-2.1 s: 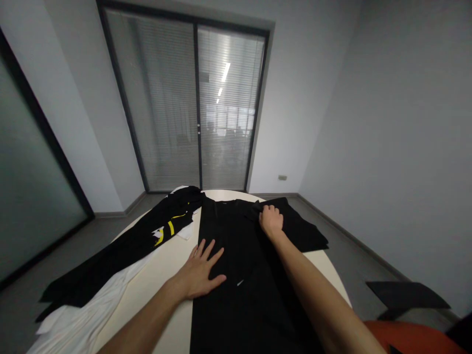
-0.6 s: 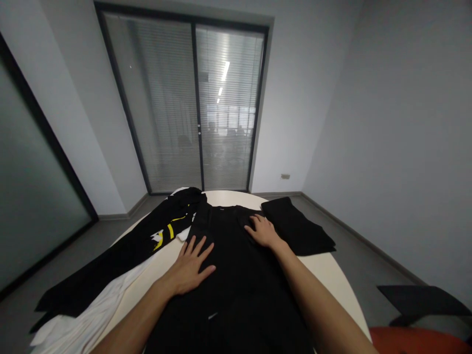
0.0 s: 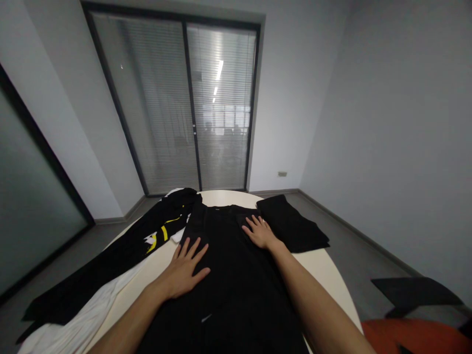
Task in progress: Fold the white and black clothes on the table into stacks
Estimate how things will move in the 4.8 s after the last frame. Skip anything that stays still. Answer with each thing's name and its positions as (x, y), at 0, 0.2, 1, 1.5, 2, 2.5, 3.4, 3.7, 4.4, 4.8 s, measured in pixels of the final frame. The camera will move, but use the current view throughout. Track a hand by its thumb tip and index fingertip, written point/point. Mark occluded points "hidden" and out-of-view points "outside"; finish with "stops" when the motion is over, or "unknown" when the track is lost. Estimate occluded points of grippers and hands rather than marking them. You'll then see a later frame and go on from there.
left hand: (210, 269)/(208, 245) (210, 272)/(207, 247) (213, 280)/(208, 251) (214, 280)/(207, 252) (215, 284)/(206, 255) (212, 267)/(207, 244) (213, 265)/(208, 243) (213, 263)/(209, 242) unknown
right hand: (243, 226)/(246, 218) (254, 218)/(253, 215) (256, 230)/(261, 215) (239, 228)/(243, 215) (240, 232)/(241, 222) (244, 225)/(245, 219) (253, 224)/(253, 214) (244, 220)/(240, 214) (221, 234)/(214, 220) (217, 250)/(225, 234)

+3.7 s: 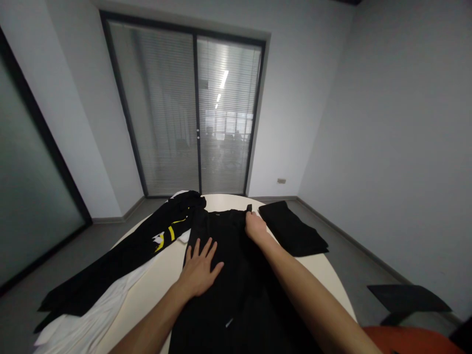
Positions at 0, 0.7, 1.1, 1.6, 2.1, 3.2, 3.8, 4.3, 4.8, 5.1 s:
black trousers: (235, 287) (230, 287) (231, 286) (235, 279) (237, 271) (236, 270) (233, 271) (231, 272) (235, 264) (236, 272)
right hand: (250, 223)/(246, 218) (229, 236)/(221, 222) (225, 251)/(232, 236) (236, 237)/(241, 229) (241, 236)/(244, 221) (269, 305)/(244, 260) (271, 353)/(229, 312) (245, 281)/(236, 276) (248, 273)/(244, 268) (251, 270)/(245, 264)

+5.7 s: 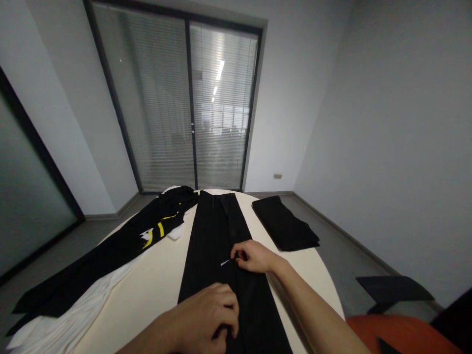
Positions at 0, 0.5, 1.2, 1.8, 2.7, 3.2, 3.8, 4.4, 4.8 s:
black trousers: (223, 265) (222, 267) (221, 268) (222, 269) (228, 274) (228, 276) (229, 276) (230, 275) (227, 272)
left hand: (223, 337)/(233, 342) (225, 328)/(244, 312) (230, 347)/(238, 347) outside/(253, 324) (225, 321)/(243, 288) (225, 322)/(242, 289) (227, 319)/(241, 280) unknown
right hand: (240, 263)/(233, 260) (231, 261)/(224, 259) (225, 268)/(221, 244) (226, 270)/(223, 242) (234, 239)/(224, 232) (231, 235)/(225, 234) (228, 238)/(225, 229) (229, 231)/(230, 227) (216, 221)/(220, 224)

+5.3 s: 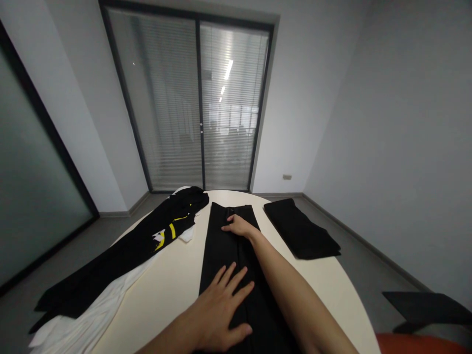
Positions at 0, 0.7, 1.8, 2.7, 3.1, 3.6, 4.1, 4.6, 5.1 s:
black trousers: (239, 277) (242, 277) (240, 274) (236, 269) (237, 267) (238, 266) (240, 279) (241, 282) (237, 277)
left hand: (247, 335)/(257, 284) (247, 333)/(256, 281) (245, 318)/(252, 274) (237, 299)/(242, 264) (236, 300)/(246, 268) (239, 304)/(246, 269) (240, 303)/(246, 268) (237, 286)/(241, 259) (230, 273)/(230, 256)
right hand: (223, 228)/(227, 222) (229, 235)/(231, 222) (233, 230)/(227, 220) (228, 213)/(230, 215) (228, 214)/(229, 210) (224, 217)/(226, 211) (235, 233)/(238, 223) (238, 245)/(241, 230) (240, 265)/(243, 245)

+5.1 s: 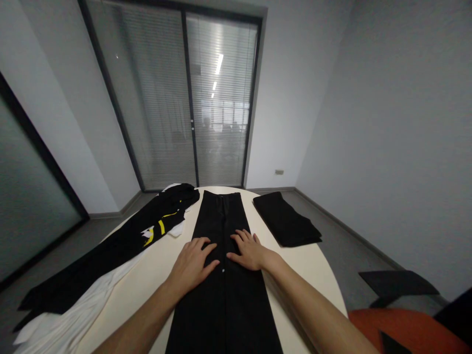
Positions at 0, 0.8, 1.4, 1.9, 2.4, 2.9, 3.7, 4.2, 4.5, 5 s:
black trousers: (223, 265) (223, 242) (222, 237) (222, 233) (222, 233) (222, 233) (220, 229) (224, 247) (225, 235) (226, 274)
left hand: (216, 261)/(217, 247) (215, 259)/(216, 244) (211, 311)/(223, 276) (210, 286)/(213, 285) (203, 289)/(213, 266) (203, 256)/(204, 254) (195, 247)/(190, 254) (203, 265)/(202, 264) (201, 235)/(202, 234) (207, 290)/(199, 295)
right hand: (226, 254)/(230, 236) (223, 251)/(226, 233) (227, 269)/(226, 257) (227, 309)/(220, 279) (230, 268)/(223, 264) (263, 282)/(258, 268) (241, 242)/(239, 242) (252, 265)/(251, 258) (247, 228)/(245, 228) (259, 283)/(254, 274)

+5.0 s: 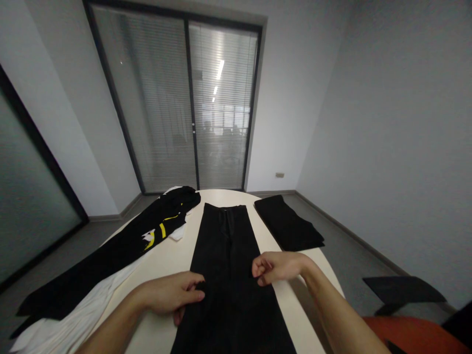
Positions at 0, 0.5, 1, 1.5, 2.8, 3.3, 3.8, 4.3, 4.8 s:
black trousers: (229, 279) (230, 264) (232, 288) (233, 289) (234, 297) (234, 298) (233, 295) stops
left hand: (209, 296)/(201, 301) (205, 239)/(208, 235) (208, 278)/(198, 276) (203, 246)/(206, 241) (211, 274)/(221, 268) (203, 252)/(202, 237) (201, 247)/(203, 244) (202, 239)/(201, 233) (196, 245)/(196, 234)
right hand: (261, 289)/(257, 279) (253, 233)/(253, 233) (254, 270)/(252, 263) (255, 236)/(254, 237) (245, 268)/(239, 256) (249, 248)/(243, 237) (253, 241)/(252, 239) (248, 231)/(247, 226) (253, 237)/(251, 229)

